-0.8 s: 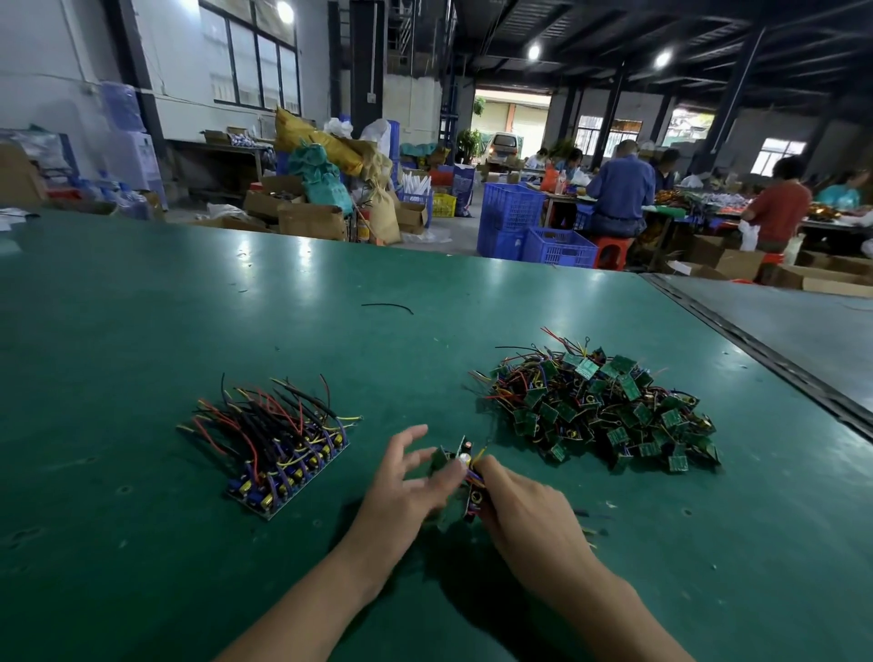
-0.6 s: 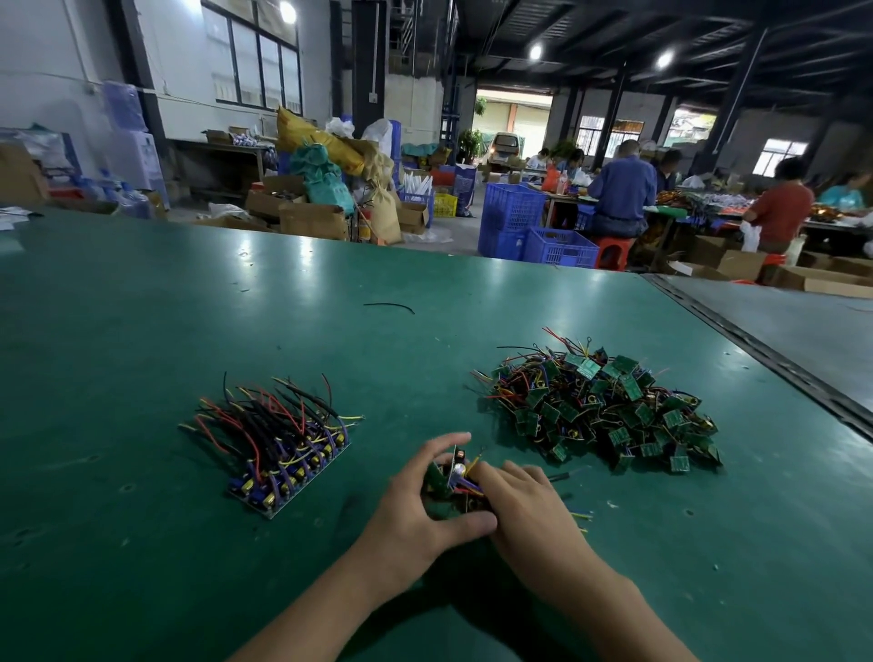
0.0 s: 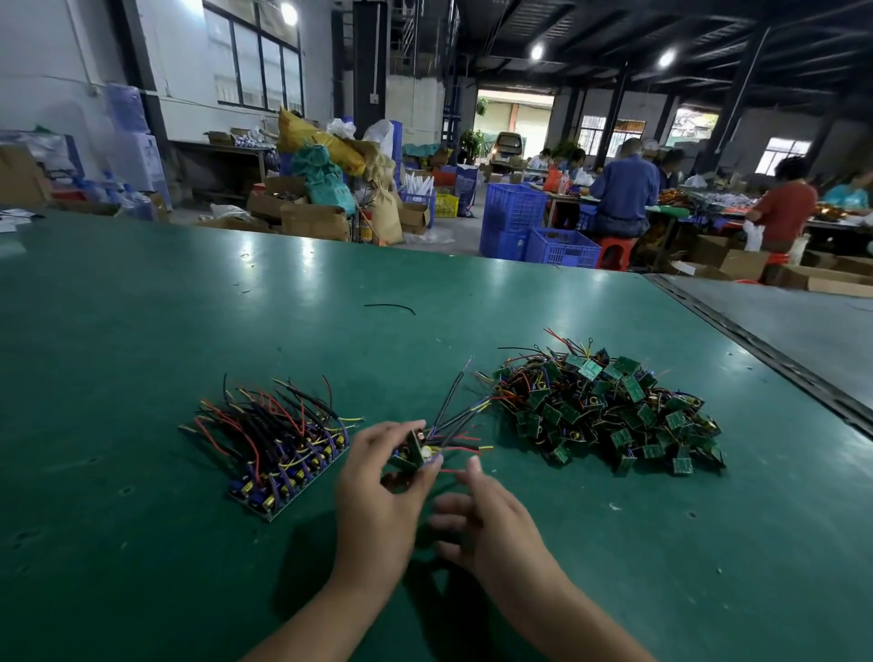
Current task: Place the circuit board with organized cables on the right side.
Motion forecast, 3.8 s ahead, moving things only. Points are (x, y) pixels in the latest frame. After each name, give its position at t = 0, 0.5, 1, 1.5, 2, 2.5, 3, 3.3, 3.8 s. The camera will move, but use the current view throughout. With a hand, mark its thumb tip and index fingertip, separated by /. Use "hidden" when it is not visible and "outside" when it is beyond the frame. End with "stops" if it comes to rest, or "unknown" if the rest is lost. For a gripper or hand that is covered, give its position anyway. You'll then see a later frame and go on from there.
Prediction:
bunch of small wired circuit boards: (417, 450) (494, 489) (476, 451) (480, 348) (471, 382) (491, 402) stops
circuit board panel with red and black wires: (278, 459) (278, 459) (278, 459) (278, 459) (278, 459) (278, 459) (278, 459) (268, 457) (350, 441)
left hand: (436, 460)/(430, 425) (486, 529)/(496, 441) (419, 452)/(393, 404) (421, 457)/(401, 416) (421, 468)/(402, 424) (418, 465)/(401, 423) (365, 427)/(386, 447) (312, 404)/(333, 444) (350, 451)/(315, 431)
right hand: (463, 456)/(441, 484) (487, 451)/(454, 459) (468, 427)/(464, 432) (502, 361)/(501, 361) (480, 392)/(492, 395) (453, 393)/(461, 366) (328, 437)/(328, 405) (359, 424)/(354, 415) (409, 412)/(408, 409)

